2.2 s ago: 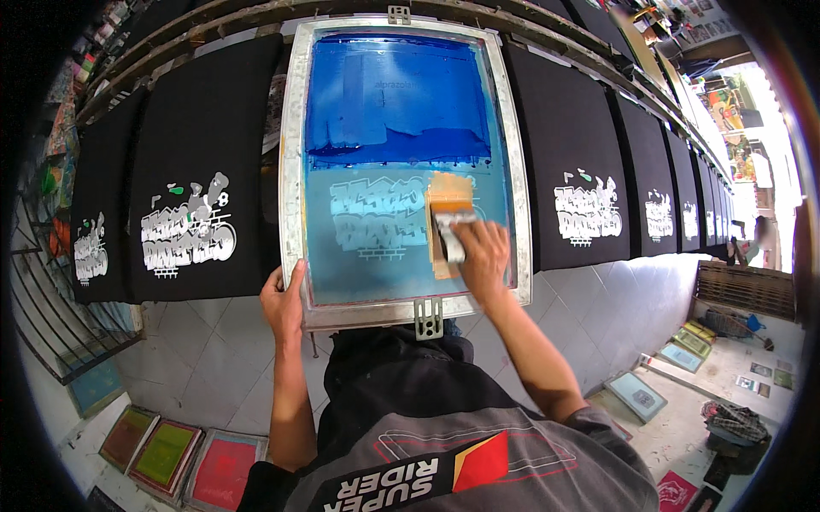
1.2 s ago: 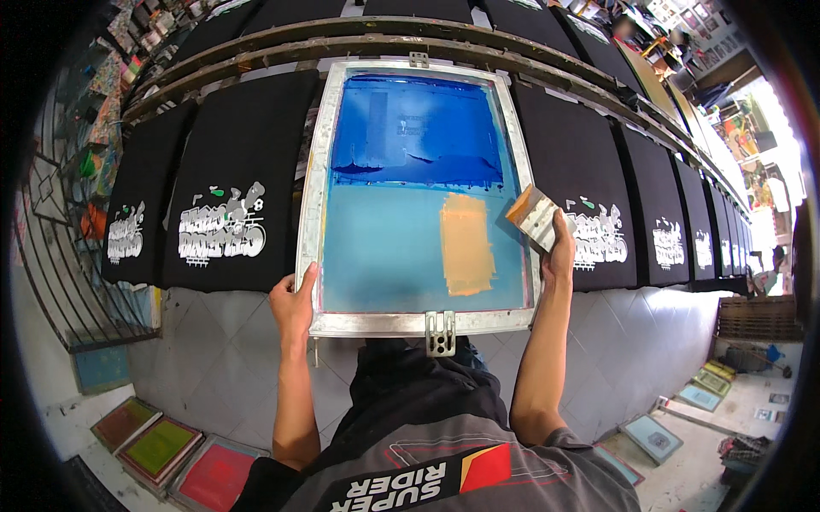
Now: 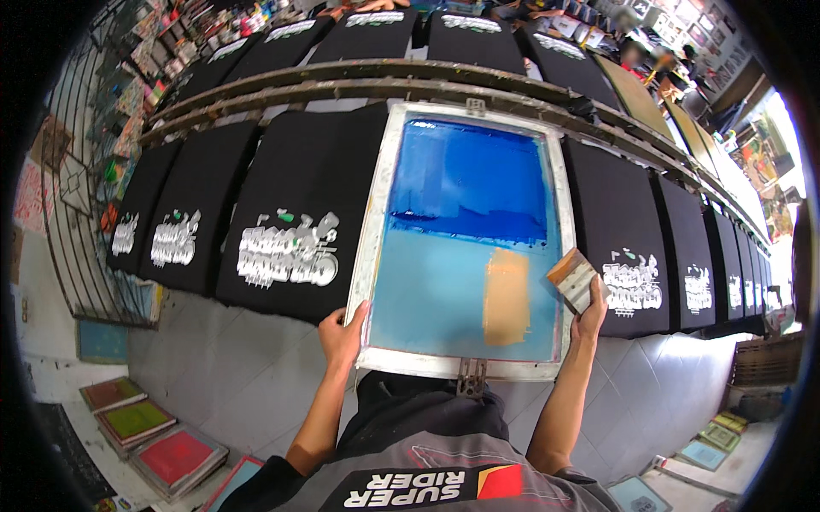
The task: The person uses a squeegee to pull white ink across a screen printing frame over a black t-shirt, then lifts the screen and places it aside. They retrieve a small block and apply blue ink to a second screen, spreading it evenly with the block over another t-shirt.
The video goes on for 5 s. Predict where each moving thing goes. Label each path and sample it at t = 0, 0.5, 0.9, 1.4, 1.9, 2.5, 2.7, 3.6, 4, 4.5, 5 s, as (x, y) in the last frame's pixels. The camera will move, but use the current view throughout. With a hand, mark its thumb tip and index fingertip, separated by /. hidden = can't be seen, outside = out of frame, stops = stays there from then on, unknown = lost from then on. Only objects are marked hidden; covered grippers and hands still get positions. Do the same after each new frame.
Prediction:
aluminum screen printing frame with blue mesh: (469, 241) (487, 231) (480, 239) (481, 239) (483, 239) (482, 238) (482, 240) (496, 240) (595, 273) (629, 279) (628, 258)
small metal-handled squeegee: (574, 280) (582, 275) (573, 264) (519, 279) (518, 316) (520, 321) (520, 292) (583, 272) (653, 324) (677, 310) (673, 288)
left hand: (367, 304)/(358, 310) (384, 300)/(374, 310) (385, 303)/(375, 312) (386, 297)/(377, 305) (388, 302)/(379, 306) (388, 301)/(379, 305) (389, 300)/(380, 305) (388, 297)/(384, 317) (509, 331)/(494, 337) (572, 334)/(561, 344) (569, 315)/(559, 327)
right hand: (597, 277)/(589, 271) (604, 270)/(596, 264) (573, 269)/(575, 265) (527, 287)/(523, 281) (529, 323)/(522, 315) (529, 331)/(522, 320) (527, 306)/(524, 294) (609, 267)/(597, 265) (673, 325)/(664, 315) (692, 310)/(683, 302) (689, 285)/(679, 281)

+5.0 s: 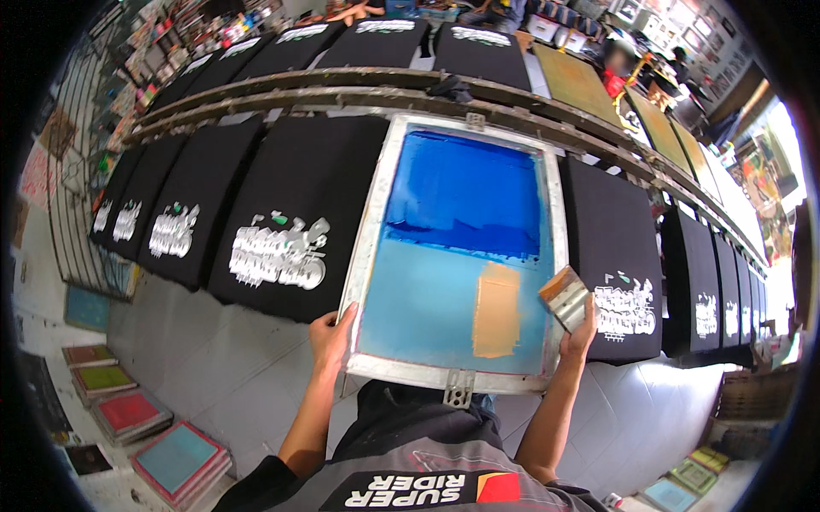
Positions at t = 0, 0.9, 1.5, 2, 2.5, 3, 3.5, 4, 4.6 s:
small metal-handled squeegee: (566, 298) (570, 296) (536, 309) (516, 282) (499, 319) (502, 332) (501, 335) (509, 281) (572, 283)
left hand: (354, 307)/(351, 320) (373, 301)/(368, 313) (372, 316)/(366, 322) (371, 315)/(369, 319) (369, 317)/(366, 322) (370, 317)/(368, 323) (372, 316)/(369, 323) (374, 315)/(371, 322) (375, 305)/(366, 304)
right hand: (592, 296)/(579, 289) (593, 294)/(582, 287) (535, 317)/(539, 303) (518, 286)/(523, 274) (511, 327)/(504, 318) (506, 347)/(501, 332) (514, 342)/(507, 330) (513, 290)/(519, 278) (593, 272)/(579, 273)

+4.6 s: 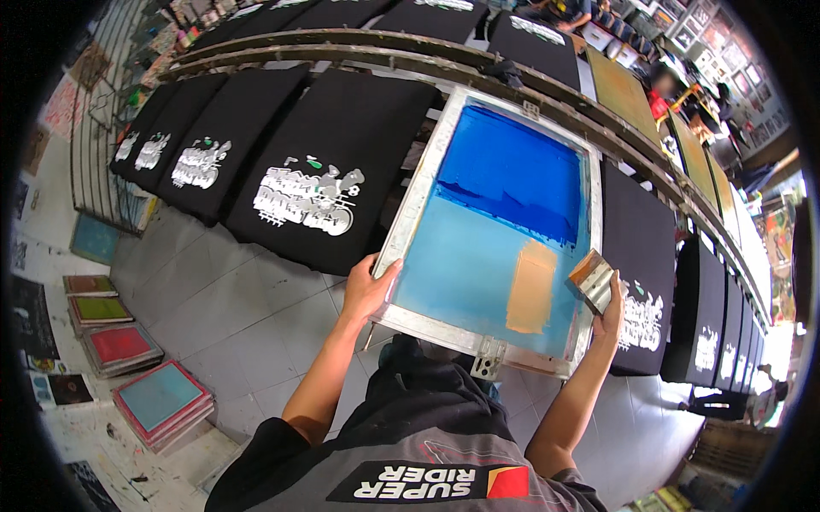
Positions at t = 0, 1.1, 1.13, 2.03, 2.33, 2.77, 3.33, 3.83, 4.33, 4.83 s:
aluminum screen printing frame with blue mesh: (500, 225) (629, 324) (627, 322) (634, 288) (631, 289) (633, 290) (625, 290) (628, 291) stops
small metal-handled squeegee: (593, 280) (666, 372) (665, 368) (672, 334) (672, 332) (672, 330) (663, 321) (648, 333) (647, 353) (646, 356)
left hand: (401, 262)/(391, 261) (554, 360)/(536, 356) (555, 359)/(538, 355) (580, 331)/(567, 328) (583, 330)/(568, 326) (575, 328)/(561, 326) stops
right hand: (615, 273)/(601, 272) (682, 372)/(674, 365) (683, 368)/(674, 362) (683, 337)/(679, 328) (682, 337)/(680, 328) (685, 330)/(677, 323) (667, 328)/(667, 318) (653, 337)/(652, 331) (649, 362)/(650, 352) (649, 363)/(650, 353)

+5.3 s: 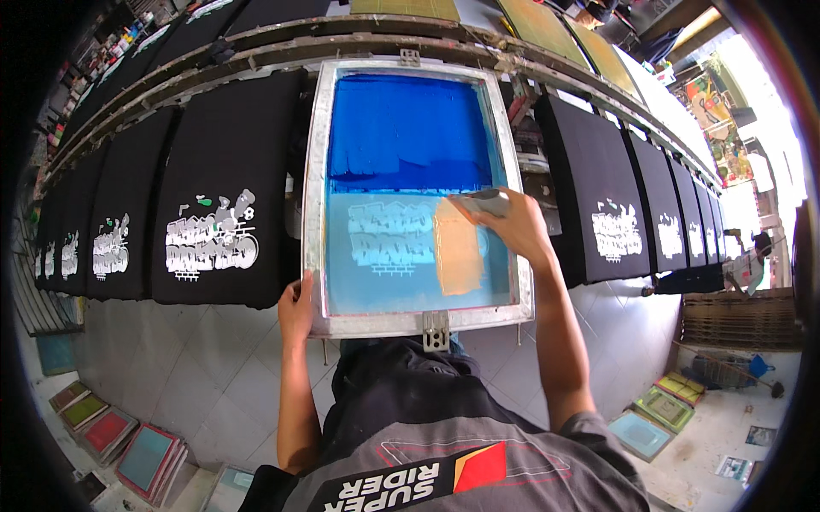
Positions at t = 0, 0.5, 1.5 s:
aluminum screen printing frame with blue mesh: (413, 193) (418, 193) (614, 269)
small metal-handled squeegee: (478, 205) (532, 220) (655, 319)
left hand: (310, 273)/(307, 282) (311, 272)/(311, 288) (566, 306)/(544, 314)
right hand: (483, 209)/(487, 197) (556, 211)/(540, 212) (670, 321)/(663, 312)

